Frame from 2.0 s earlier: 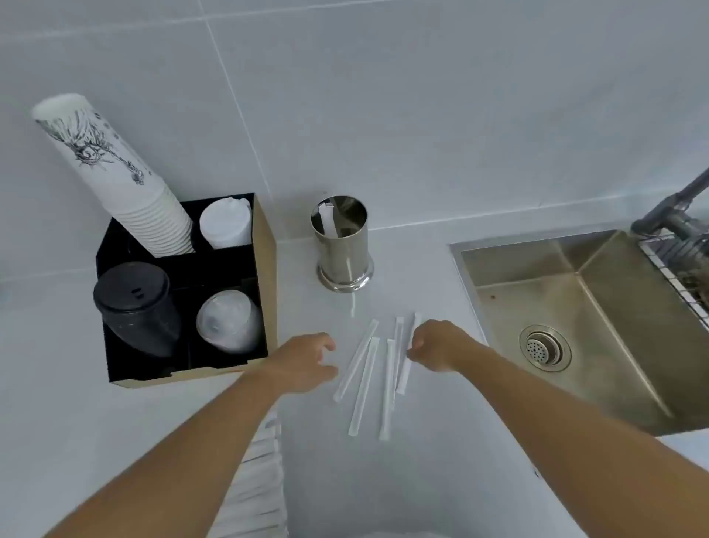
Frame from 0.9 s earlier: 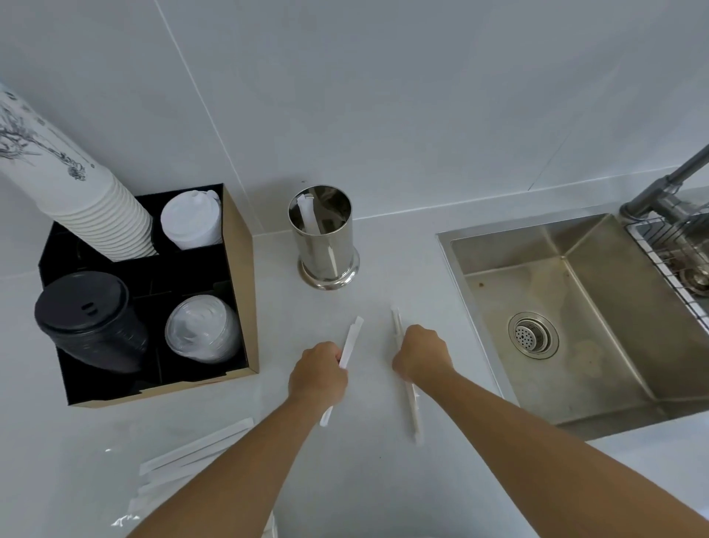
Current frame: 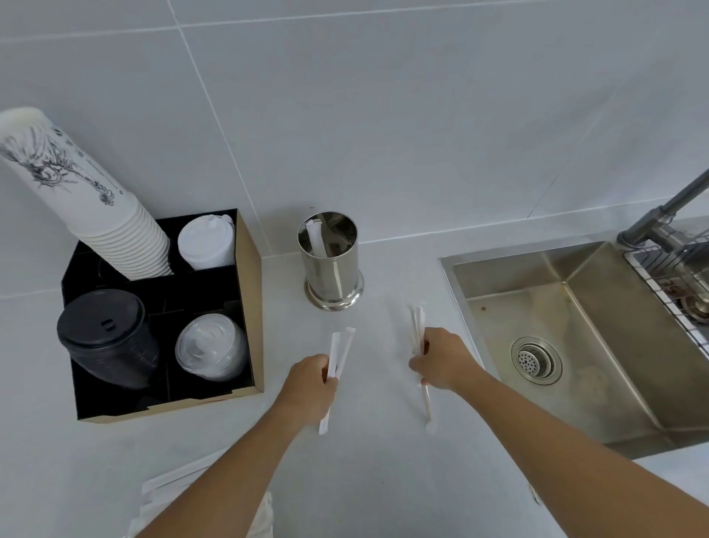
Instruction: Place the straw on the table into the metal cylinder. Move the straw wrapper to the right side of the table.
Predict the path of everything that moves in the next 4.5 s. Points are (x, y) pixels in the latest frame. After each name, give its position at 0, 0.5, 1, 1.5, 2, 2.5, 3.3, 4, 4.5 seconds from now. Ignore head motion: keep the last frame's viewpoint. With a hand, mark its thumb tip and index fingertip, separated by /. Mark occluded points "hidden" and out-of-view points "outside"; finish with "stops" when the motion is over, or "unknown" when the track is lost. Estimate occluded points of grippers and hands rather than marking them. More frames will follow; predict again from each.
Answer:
small bunch of white paper-wrapped straws: (335, 377) (321, 373) (282, 281) (290, 212) (309, 229) hidden hidden hidden hidden
small bunch of white paper-wrapped straws: (422, 366) (412, 346) (393, 237) (353, 192) (339, 212) (312, 231) hidden hidden hidden
left hand: (331, 375)/(328, 384) (326, 369)/(326, 377) (293, 284)/(291, 286) (302, 217)/(302, 225) (318, 239)/(317, 241) (311, 252)/(306, 236) (284, 265)/(281, 261) (120, 464)/(133, 459) outside
right hand: (418, 364)/(420, 358) (410, 345)/(406, 342) (386, 233)/(385, 244) (347, 185)/(345, 189) (334, 210)/(342, 215) (325, 235)/(327, 241) (343, 227)/(334, 239) (332, 357)/(321, 369) (279, 481)/(282, 484)

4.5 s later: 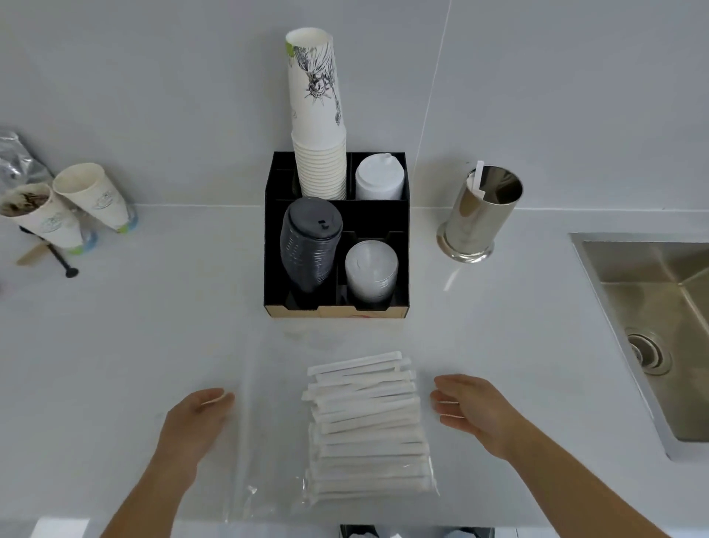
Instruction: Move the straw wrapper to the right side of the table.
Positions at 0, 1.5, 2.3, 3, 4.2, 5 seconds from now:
clear plastic straw bag: (335, 427) (445, 414) (468, 406) (490, 406) (509, 417) (501, 411)
large bundle of white paper-wrapped straws: (368, 427) (537, 422) (577, 406) (580, 398) (573, 399) (573, 399)
left hand: (233, 398)/(229, 395) (423, 388)/(426, 406) (468, 384)/(443, 349) (465, 381)/(459, 341) (461, 329)/(471, 314) (460, 316)/(464, 318)
right hand: (435, 386)/(433, 391) (596, 397)/(598, 406) (628, 408)/(633, 380) (535, 442)/(532, 410) (457, 439)/(465, 402) (463, 439)/(471, 405)

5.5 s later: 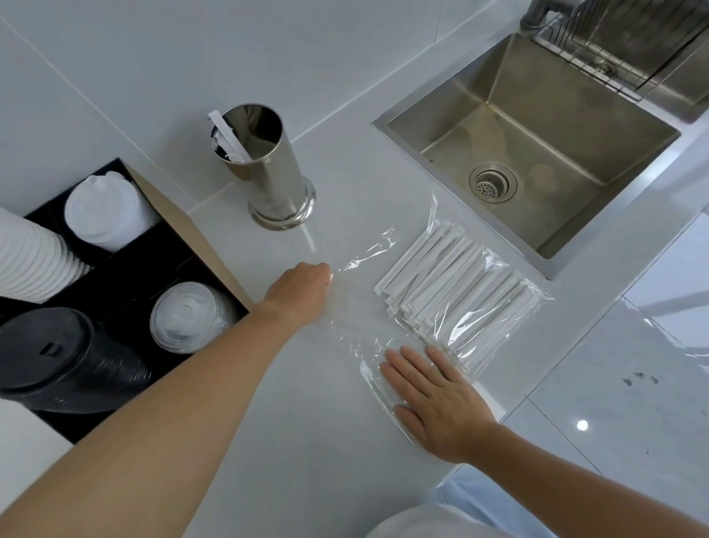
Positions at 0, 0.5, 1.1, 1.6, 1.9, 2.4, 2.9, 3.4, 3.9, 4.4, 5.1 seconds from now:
clear plastic straw bag: (427, 311) (427, 309) (426, 307) (423, 308) (422, 307) (421, 310) (423, 315) (425, 317) (422, 320) (415, 327) (403, 345)
left hand: (311, 280)/(318, 286) (317, 288)/(331, 276) (310, 281)/(318, 289) (324, 286)/(317, 296) (321, 298)/(318, 297) (321, 301)/(325, 311) (315, 312)/(324, 306) (345, 312)/(340, 334) (322, 327)/(330, 325) (315, 360)/(327, 351) (302, 372)/(294, 361)
right hand: (397, 404)/(387, 361) (397, 403)/(387, 360) (397, 403)/(386, 361) (397, 404)/(387, 363) (397, 404)/(387, 363) (398, 405)/(387, 365) (411, 410)/(398, 376) (415, 413)/(399, 377) (428, 426)/(414, 395) (431, 434)/(413, 396) (449, 432)/(418, 405)

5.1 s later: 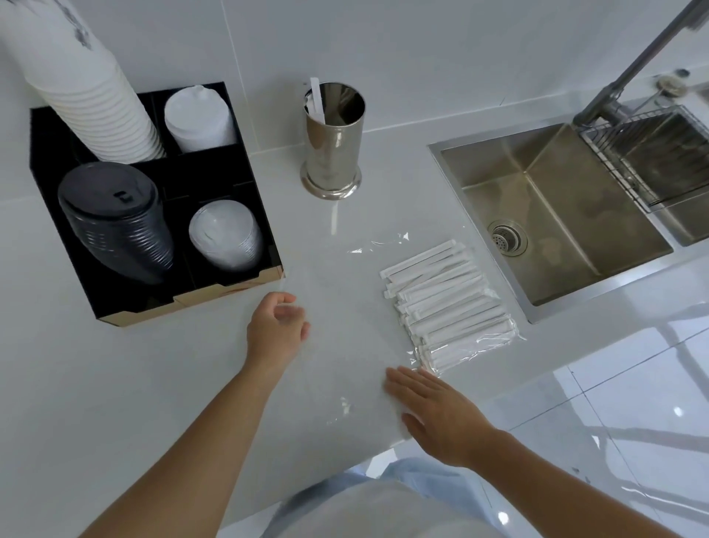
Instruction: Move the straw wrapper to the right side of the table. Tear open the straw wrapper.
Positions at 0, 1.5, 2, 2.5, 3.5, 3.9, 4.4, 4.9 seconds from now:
clear plastic straw bag: (393, 324) (409, 310) (413, 307) (419, 308) (376, 192) (413, 51) outside outside
large bundle of white paper-wrapped straws: (449, 306) (449, 306) (451, 306) (456, 308) (456, 217) (498, 124) (587, 50) (562, 83)
left hand: (299, 315)/(297, 302) (418, 371)/(425, 378) (416, 378)/(423, 376) (413, 375)/(420, 379) (360, 277)/(366, 277) (338, 182)/(346, 182) (468, 30)/outside (448, 77)/(483, 33)
right hand: (406, 412)/(386, 380) (411, 235)/(396, 218) (418, 221)/(419, 229) (439, 227)/(444, 237) (517, 52)/(523, 70) outside unknown

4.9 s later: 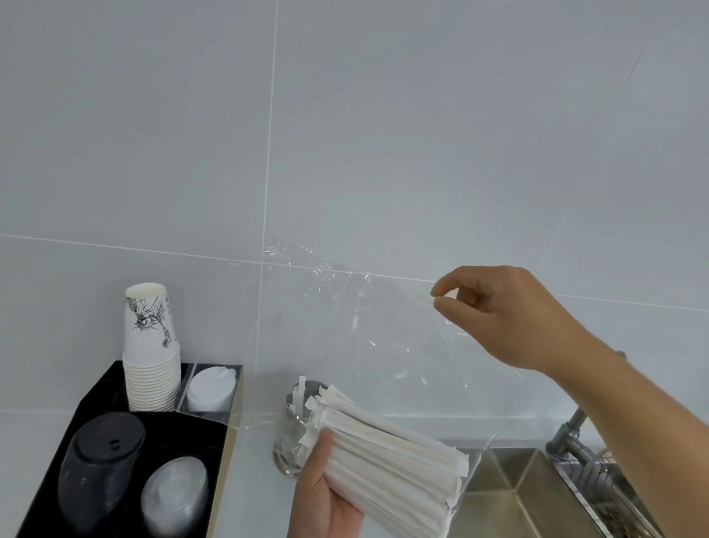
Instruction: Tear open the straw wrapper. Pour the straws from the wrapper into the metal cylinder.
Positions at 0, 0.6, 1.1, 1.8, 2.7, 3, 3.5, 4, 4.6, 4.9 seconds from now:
clear plastic straw bag: (366, 377) (385, 374) (407, 365) (418, 356) (380, 342) (374, 335) (357, 328) (346, 331) (327, 330) (324, 322)
large bundle of white paper-wrapped straws: (385, 460) (395, 433) (431, 433) (443, 419) (413, 398) (407, 390) (392, 376) (371, 385) (342, 380) (324, 381)
left hand: (333, 430)/(357, 409) (315, 394)/(342, 378) (293, 402)/(310, 383) (297, 398)/(325, 382) (356, 375)/(374, 366) (350, 376)/(369, 365) (342, 373)/(360, 363) (333, 378)/(345, 371) (323, 386)/(339, 384) (331, 384)/(344, 380)
right hand: (438, 298)/(434, 305) (481, 362)/(463, 361) (494, 343)/(473, 347) (487, 322)/(467, 324) (431, 305)/(420, 314) (422, 294)/(410, 305) (392, 280)/(390, 297) (378, 279)/(385, 296) (343, 268)/(342, 283) (348, 262)/(346, 276)

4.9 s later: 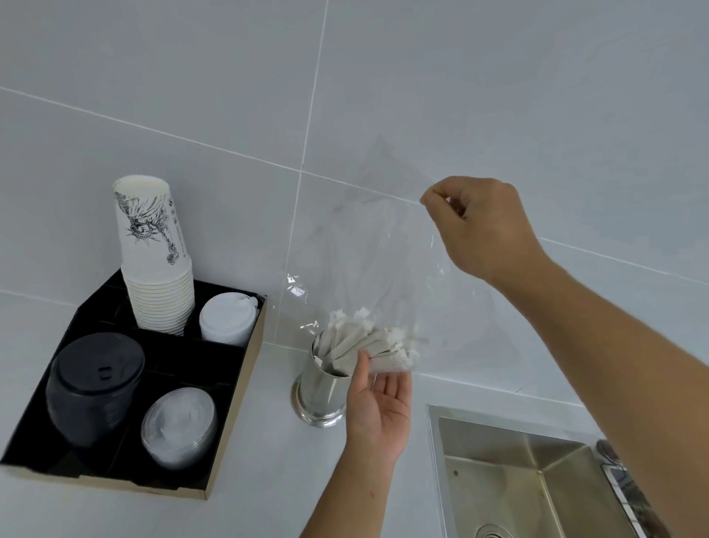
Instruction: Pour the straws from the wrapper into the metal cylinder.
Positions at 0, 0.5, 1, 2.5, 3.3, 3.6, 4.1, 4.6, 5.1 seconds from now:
clear plastic straw bag: (377, 272) (374, 272) (379, 268) (506, 241) outside (655, 447) outside outside outside
large bundle of white paper-wrapped straws: (363, 344) (353, 338) (353, 339) (344, 346) stops
left hand: (371, 351)/(388, 346) (366, 347)/(377, 342) (366, 348)/(378, 342) (393, 362)/(406, 360) (422, 410)/(428, 411) (399, 430)/(403, 434) outside outside outside
right hand: (434, 190)/(425, 211) (414, 194)/(408, 214) (417, 273)/(417, 242) (584, 240)/(575, 210) outside outside (649, 531)/(640, 536) outside outside

